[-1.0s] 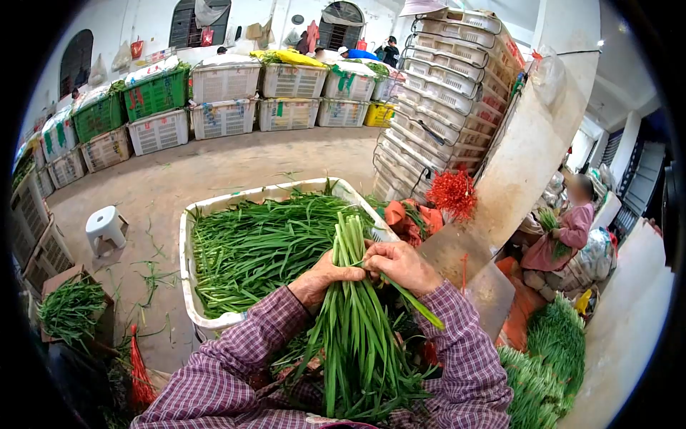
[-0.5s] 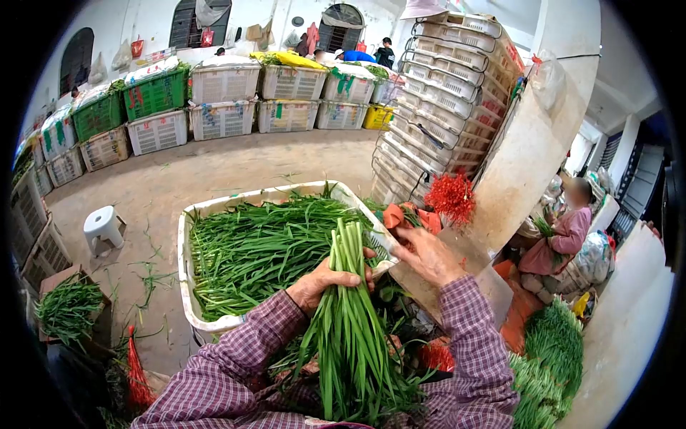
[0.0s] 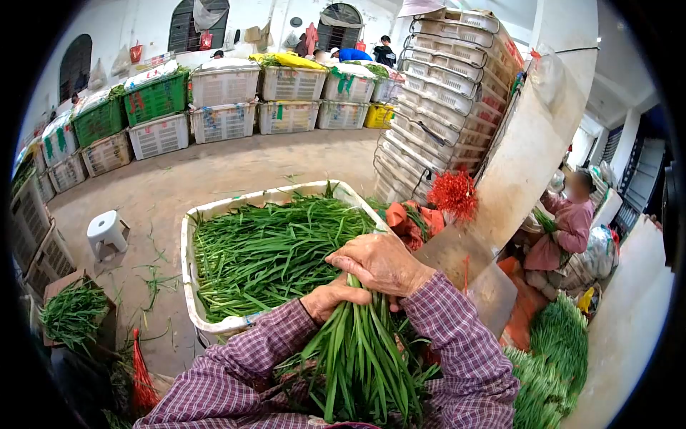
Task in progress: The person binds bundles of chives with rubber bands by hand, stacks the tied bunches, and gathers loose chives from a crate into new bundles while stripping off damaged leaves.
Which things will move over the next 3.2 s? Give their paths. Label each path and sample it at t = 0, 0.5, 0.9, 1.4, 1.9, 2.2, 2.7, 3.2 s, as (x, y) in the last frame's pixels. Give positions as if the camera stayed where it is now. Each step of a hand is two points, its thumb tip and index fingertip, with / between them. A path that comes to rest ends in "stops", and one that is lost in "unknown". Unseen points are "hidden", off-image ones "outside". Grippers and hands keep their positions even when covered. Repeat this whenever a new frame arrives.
bundle of green chives: (358, 332) (368, 234) (398, 143) (585, 233) (483, 295) (473, 296) (487, 303) (487, 303)
white plastic crate of loose chives: (275, 255) (275, 255) (275, 255) (275, 255) (275, 255) (275, 255) (325, 246) (336, 208)
left hand: (369, 299)/(387, 272) (390, 159)/(384, 147) (507, 88)/(487, 40) (606, 225)/(603, 215) (473, 262)/(472, 264) (340, 285)/(328, 252) (264, 338)/(264, 307) (257, 335)/(254, 306)
right hand: (339, 262)/(336, 257) (362, 282)/(404, 203) (449, 250)/(479, 208) (574, 264)/(606, 245) (478, 307)/(490, 279) (480, 315)/(489, 280) (423, 239)/(428, 220) (389, 224)/(392, 227)

